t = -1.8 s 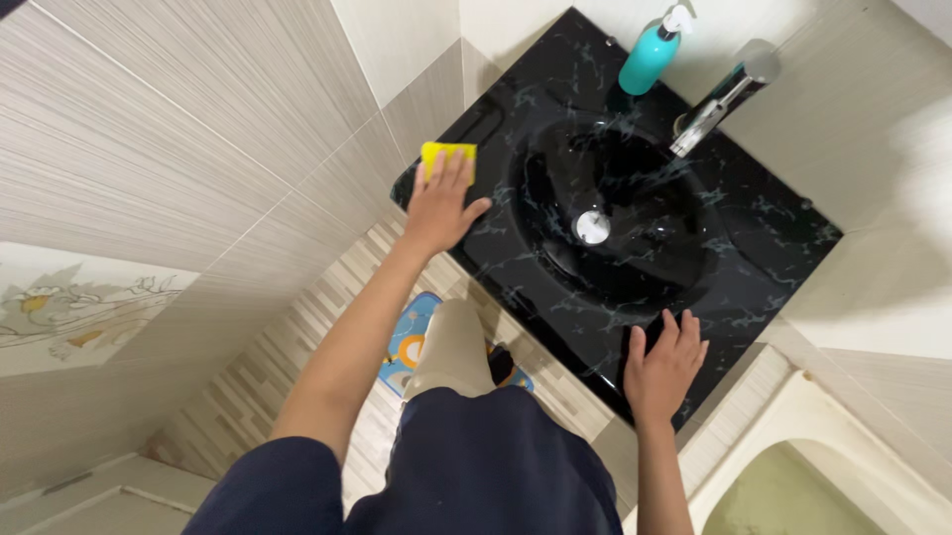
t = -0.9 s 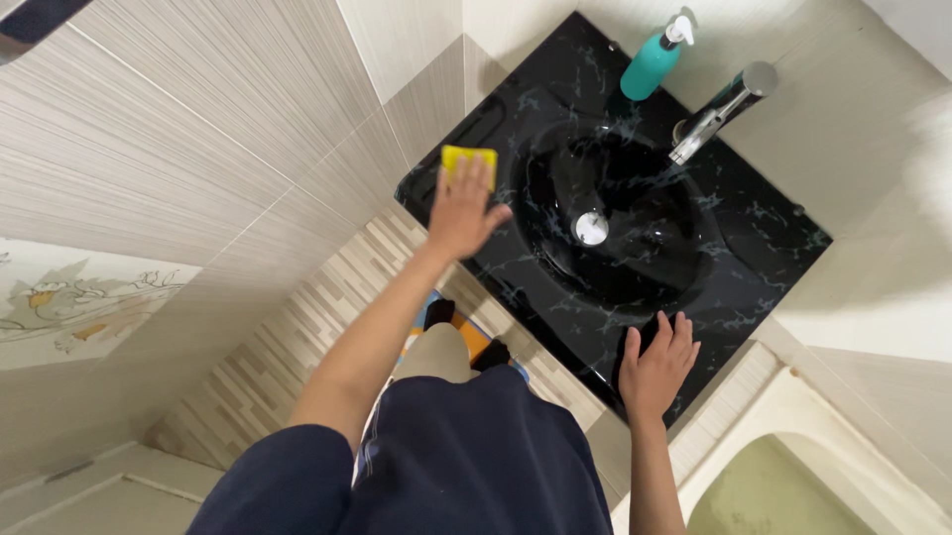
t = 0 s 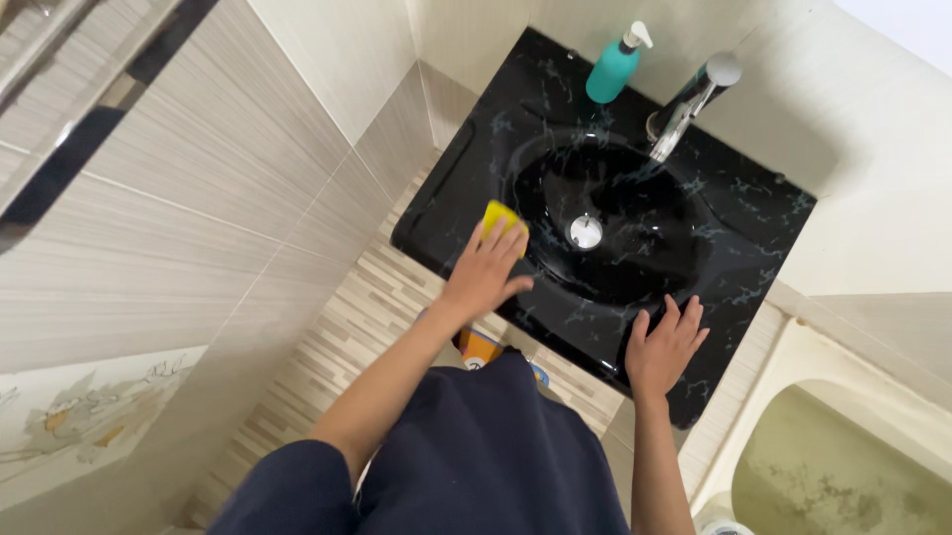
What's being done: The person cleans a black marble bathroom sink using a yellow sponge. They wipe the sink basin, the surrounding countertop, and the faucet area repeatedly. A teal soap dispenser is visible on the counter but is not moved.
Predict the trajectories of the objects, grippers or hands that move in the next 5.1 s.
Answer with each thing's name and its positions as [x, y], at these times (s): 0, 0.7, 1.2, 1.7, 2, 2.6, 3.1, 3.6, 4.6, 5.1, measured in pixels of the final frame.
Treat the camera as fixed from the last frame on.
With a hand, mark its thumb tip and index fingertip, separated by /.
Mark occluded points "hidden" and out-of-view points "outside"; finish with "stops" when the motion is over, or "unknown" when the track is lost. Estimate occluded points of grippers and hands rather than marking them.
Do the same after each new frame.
yellow sponge: [503, 226] [499, 168] [460, 136] [477, 193] [493, 124] [504, 152] [540, 250] [572, 170] [497, 116] [493, 97]
left hand: [531, 286]/[523, 234] [528, 221]/[513, 173] [500, 180]/[476, 134] [509, 250]/[495, 197] [528, 173]/[513, 128] [536, 202]/[522, 162] [555, 284]/[548, 269] [464, 247]/[457, 194] [466, 243]/[457, 186] [459, 236]/[452, 181]
right hand: [643, 314]/[670, 298] [642, 308]/[667, 293] [643, 308]/[667, 294] [645, 306]/[669, 293] [645, 307]/[669, 294] [646, 311]/[673, 298] [581, 298]/[588, 270] [522, 178]/[562, 164] [461, 156]/[484, 109] [452, 130]/[480, 84]

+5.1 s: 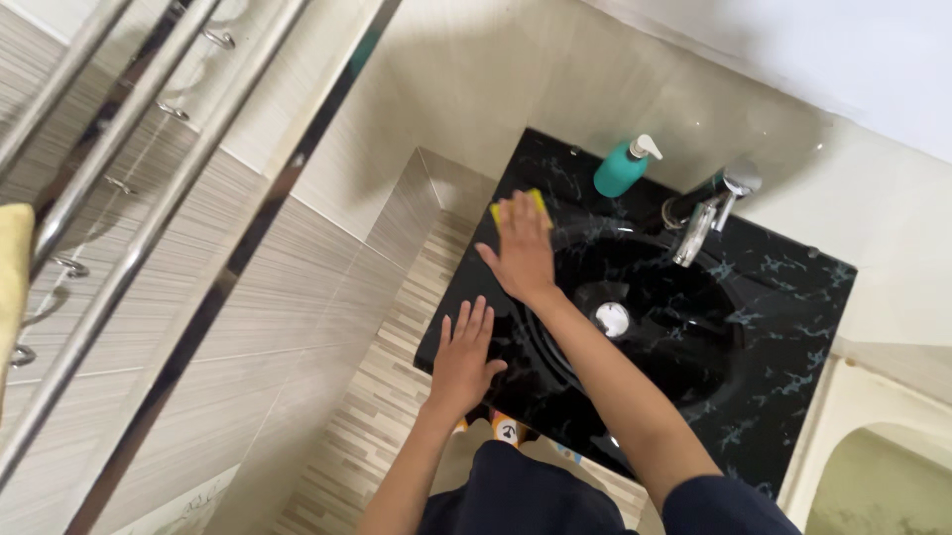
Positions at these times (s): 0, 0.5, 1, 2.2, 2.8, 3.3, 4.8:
yellow sponge: [521, 211] [501, 203] [525, 218] [542, 365] [544, 349] [488, 314] [574, 267]
left hand: [502, 365]/[489, 309] [498, 371]/[488, 318] [488, 357]/[483, 316] [594, 408]/[570, 346] [595, 394]/[574, 334] [543, 345]/[515, 292] [520, 369]/[509, 324]
right hand: [481, 247]/[505, 199] [462, 242]/[478, 204] [494, 253]/[508, 209] [609, 399]/[627, 368] [611, 399]/[625, 371] [611, 397]/[626, 371] [542, 310]/[564, 264]

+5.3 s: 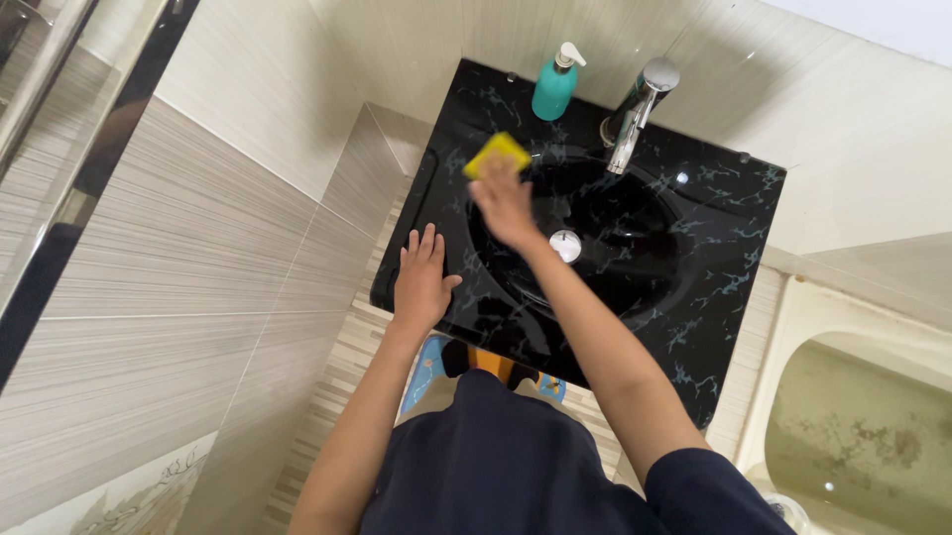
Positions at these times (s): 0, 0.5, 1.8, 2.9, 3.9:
yellow sponge: [497, 159] [595, 189] [560, 270] [590, 239] [514, 243]
right hand: [473, 188]/[486, 157] [564, 233]/[583, 191] [548, 284]/[560, 280] [554, 275]/[572, 240] [512, 272]/[504, 239]

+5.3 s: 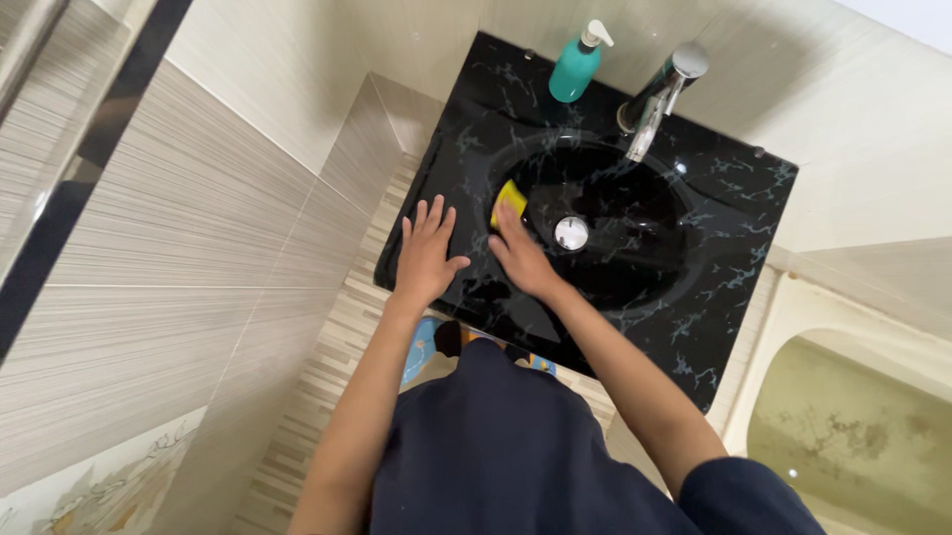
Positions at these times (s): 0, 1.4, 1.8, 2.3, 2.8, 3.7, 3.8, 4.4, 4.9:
yellow sponge: [509, 204] [555, 314] [631, 305] [724, 293] [670, 337] [736, 365] [718, 336] [719, 355] [650, 362]
left hand: [466, 264]/[451, 210] [493, 291]/[482, 239] [516, 309]/[506, 256] [551, 330]/[544, 286] [551, 335]/[544, 288] [547, 334]/[545, 289] [546, 332]/[545, 287] [544, 330]/[543, 285] [535, 336]/[540, 290]
right hand: [492, 243]/[500, 205] [543, 346]/[550, 296] [598, 302]/[604, 285] [687, 311]/[708, 278] [630, 354]/[657, 318] [690, 350]/[732, 337] [671, 324]/[713, 309] [681, 338]/[721, 324] [612, 368]/[635, 340]

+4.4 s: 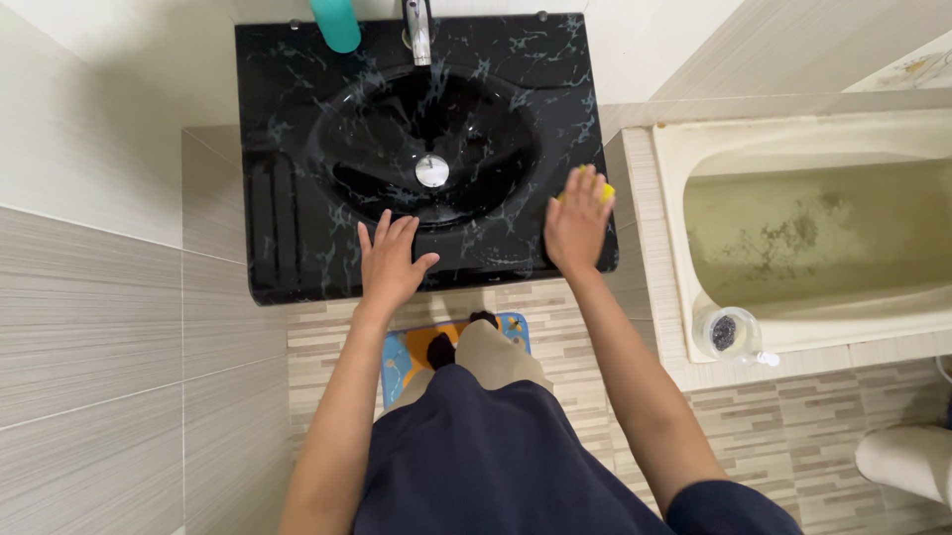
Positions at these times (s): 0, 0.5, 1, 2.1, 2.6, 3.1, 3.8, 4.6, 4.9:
yellow sponge: [592, 195] [535, 231] [446, 231] [448, 243] [346, 203] [288, 238] [301, 248] [295, 227] [341, 175]
left hand: [435, 257]/[413, 218] [427, 265]/[408, 223] [416, 254]/[411, 216] [489, 277]/[472, 234] [401, 214]/[369, 182] [347, 238]/[302, 211] [368, 245]/[317, 217] [364, 235]/[311, 202] [407, 192]/[361, 158]
right hand: [555, 198]/[580, 167] [508, 255]/[513, 220] [431, 260]/[429, 217] [541, 216]/[548, 190] stops

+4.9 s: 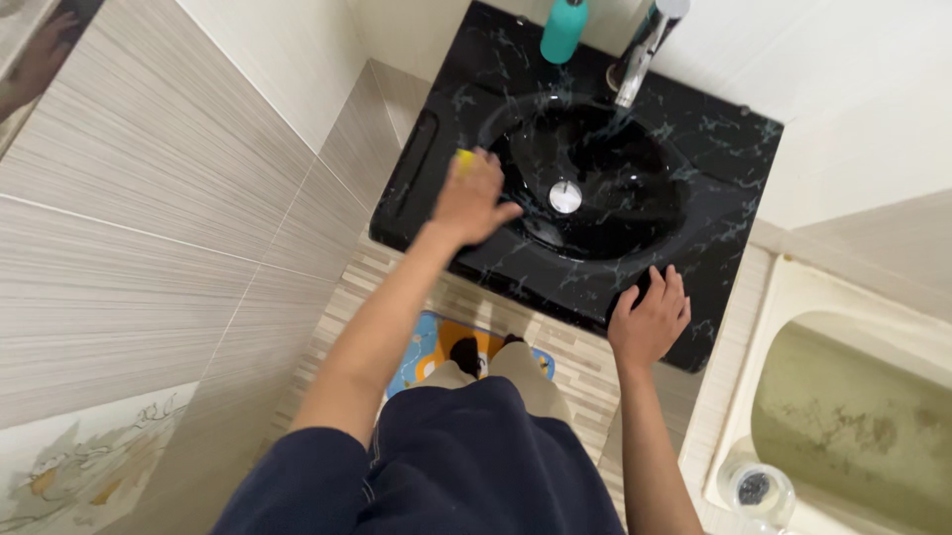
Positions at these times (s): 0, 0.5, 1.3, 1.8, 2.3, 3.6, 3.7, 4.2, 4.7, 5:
yellow sponge: [472, 166] [476, 214] [465, 251] [510, 233] [404, 171] [475, 254] [439, 222] [548, 273] [483, 222] [597, 275]
left hand: [520, 208]/[495, 160] [511, 273]/[507, 217] [498, 317]/[496, 259] [551, 290]/[541, 241] [459, 204]/[430, 159] [506, 314]/[503, 260] [481, 269]/[466, 216] [567, 341]/[569, 283] [531, 264]/[513, 223] [625, 311]/[621, 266]
right hand: [635, 287]/[654, 269] [635, 291]/[654, 273] [634, 296]/[652, 277] [631, 296]/[650, 277] [635, 292]/[654, 273] [633, 293]/[653, 274] [634, 292]/[652, 274] [628, 301]/[648, 281] [636, 304]/[665, 283] [642, 311]/[644, 283]

